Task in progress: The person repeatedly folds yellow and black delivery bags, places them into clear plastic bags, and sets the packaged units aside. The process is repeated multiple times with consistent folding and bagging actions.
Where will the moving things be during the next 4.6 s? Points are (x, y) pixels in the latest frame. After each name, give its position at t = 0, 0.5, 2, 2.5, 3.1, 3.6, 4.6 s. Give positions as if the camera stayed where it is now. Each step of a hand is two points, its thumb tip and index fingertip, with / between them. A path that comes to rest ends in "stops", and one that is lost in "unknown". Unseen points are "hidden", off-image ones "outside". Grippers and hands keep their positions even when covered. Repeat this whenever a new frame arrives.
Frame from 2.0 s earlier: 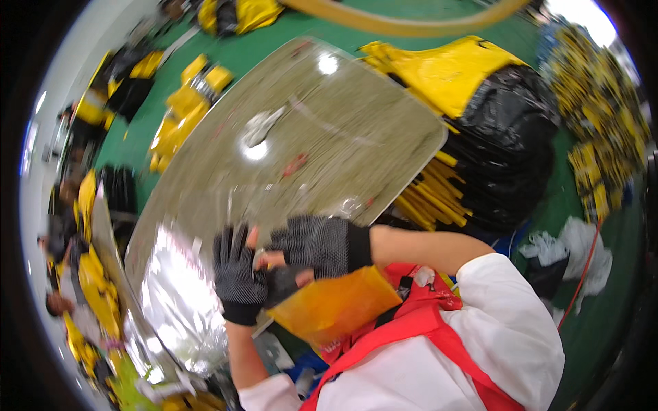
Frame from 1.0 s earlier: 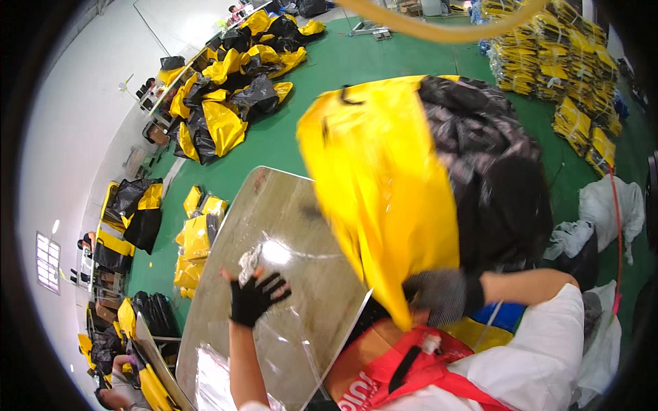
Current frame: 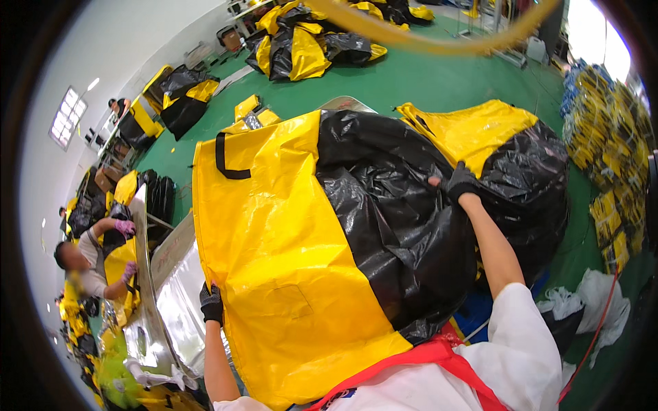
yellow and black delivery bag: (329, 241) (287, 239) (319, 287) (335, 281) (283, 260) (290, 266) (316, 238)
left hand: (212, 280)/(211, 278) (202, 299)/(200, 297) (220, 310)/(209, 289) (359, 265)/(356, 234) (262, 332)/(247, 314) (226, 327)/(229, 331) (325, 269)/(311, 242)
right hand: (430, 184)/(458, 163) (396, 164)/(411, 151) (408, 205)/(401, 176) (413, 278)/(406, 272) (363, 216)/(365, 207) (361, 207)/(368, 202) (406, 190)/(410, 167)

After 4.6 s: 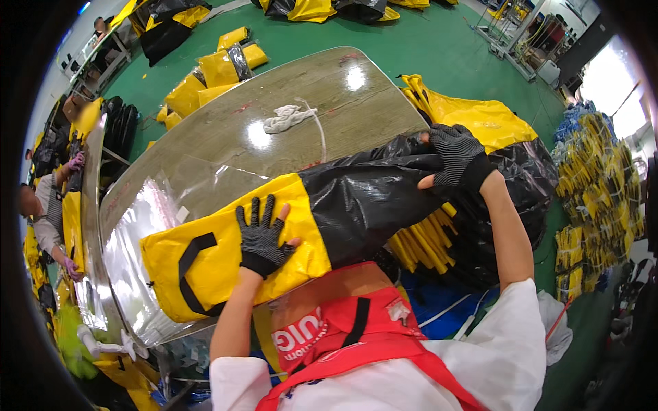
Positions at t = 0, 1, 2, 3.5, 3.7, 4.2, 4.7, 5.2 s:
yellow and black delivery bag: (308, 221) (264, 234) (248, 248) (370, 236) (364, 252) (296, 293) (298, 299) (308, 298)
clear plastic bag: (208, 185) (208, 185) (208, 185) (208, 185) (233, 218) (226, 207) (236, 195) (266, 185)
left hand: (296, 240)/(285, 206) (348, 205)/(340, 171) (160, 280)/(163, 251) (321, 268)/(315, 264) (270, 256)/(266, 234) (261, 265)/(266, 245) (270, 287)/(264, 262) (270, 290)/(258, 261)
right hand: (414, 176)/(423, 150) (345, 220)/(335, 197) (248, 247)/(248, 223) (412, 263)/(409, 236) (413, 265)/(408, 237) (348, 284)/(344, 251) (323, 207)/(328, 197) (356, 222)/(357, 224)

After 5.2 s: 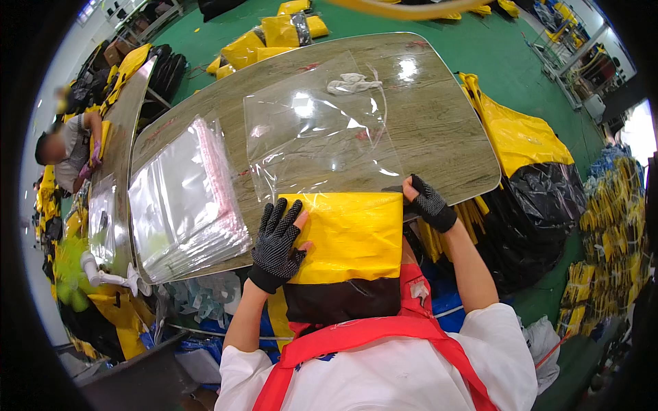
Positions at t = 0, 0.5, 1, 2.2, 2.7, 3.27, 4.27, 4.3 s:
yellow and black delivery bag: (342, 255) (337, 258) (353, 260) (345, 261) (337, 260) (321, 205) (387, 132) (399, 147)
clear plastic bag: (321, 139) (332, 152) (342, 176) (341, 201) (328, 213) (304, 195) (364, 125) (373, 141)
left hand: (305, 241)/(300, 209) (286, 245)/(288, 225) (292, 240)/(295, 230) (305, 273)/(305, 256) (290, 258)/(292, 247) (347, 283)/(340, 258) (395, 270)/(384, 234) (378, 264)/(362, 211)
right hand: (401, 190)/(400, 193) (399, 233)/(400, 219) (417, 224)/(415, 213) (395, 248)/(388, 237) (391, 238)/(383, 230) (369, 274)/(401, 209) (438, 183)/(460, 131) (432, 194)/(454, 138)

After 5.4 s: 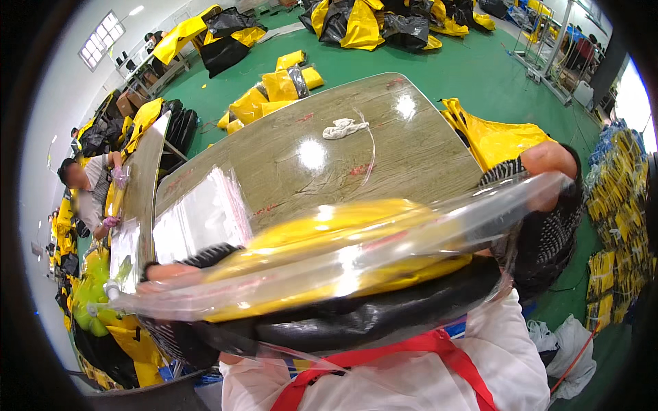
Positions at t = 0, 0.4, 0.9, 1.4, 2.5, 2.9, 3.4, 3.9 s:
yellow and black delivery bag: (344, 277) (345, 258) (359, 257) (363, 259) (331, 273) (327, 299) (233, 168) (275, 84)
clear plastic bag: (344, 265) (342, 245) (355, 246) (360, 251) (328, 268) (326, 294) (231, 167) (275, 84)
yellow and black delivery bag: (504, 144) (504, 144) (504, 144) (504, 144) (504, 144) (504, 144) (529, 167) (498, 200)
left hand: (168, 287)/(188, 257) (253, 200)/(271, 204) (262, 201)/(274, 192) (269, 209)/(274, 200) (253, 275)/(268, 266) (290, 252)/(284, 234) (205, 171)/(232, 162) (365, 105)/(380, 130)
right hand: (453, 153)/(438, 144) (372, 157)/(369, 149) (278, 163)/(281, 155) (284, 182)/(286, 174) (414, 231)/(402, 223) (338, 238)/(341, 215) (474, 154)/(481, 151) (409, 310)/(397, 297)

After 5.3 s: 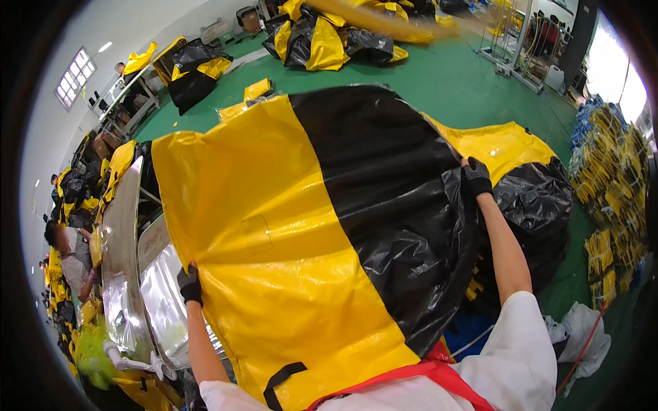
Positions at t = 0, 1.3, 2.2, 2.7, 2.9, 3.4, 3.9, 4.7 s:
yellow and black delivery bag: (329, 236) (309, 237) (314, 253) (320, 242) (306, 221) (315, 274) (319, 291) (328, 291)
left hand: (190, 261)/(193, 262) (196, 275)/(195, 274) (194, 281)/(192, 279) (355, 278)/(352, 238) (348, 253)/(340, 216) (327, 244)/(307, 210) (208, 317)/(229, 295) (260, 380)/(259, 371)
right hand: (464, 157)/(466, 160) (440, 169)/(442, 159) (433, 184)/(435, 163) (341, 98)/(350, 91) (321, 91)/(319, 80) (380, 280)/(361, 258) (413, 290)/(399, 285) (409, 318)/(394, 313)

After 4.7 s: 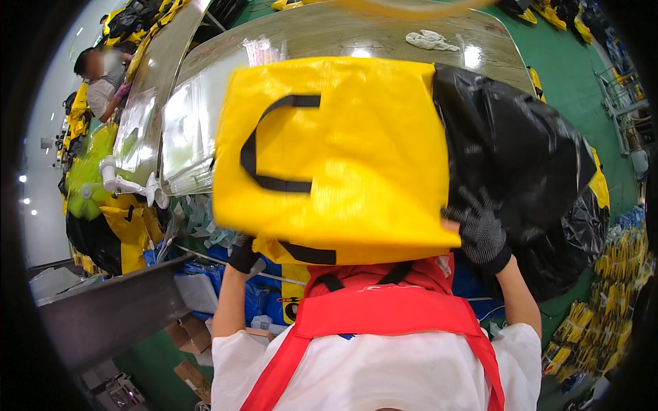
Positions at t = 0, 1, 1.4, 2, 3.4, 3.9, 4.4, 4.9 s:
yellow and black delivery bag: (396, 159) (433, 173) (420, 181) (437, 185) (410, 147) (437, 134) (438, 146) (444, 144)
left hand: (258, 231)/(261, 219) (419, 147)/(432, 102) (341, 145)/(347, 116) (430, 193)/(452, 161) (244, 138)/(241, 149) (349, 140)/(349, 103) (344, 138)/(346, 103) (482, 161)/(486, 119)
right hand: (451, 235)/(443, 221) (489, 189)/(499, 161) (508, 151)/(520, 131) (476, 254)/(476, 242) (484, 113)/(488, 116) (508, 137)/(524, 95) (527, 146)/(531, 150) (553, 161)/(568, 158)

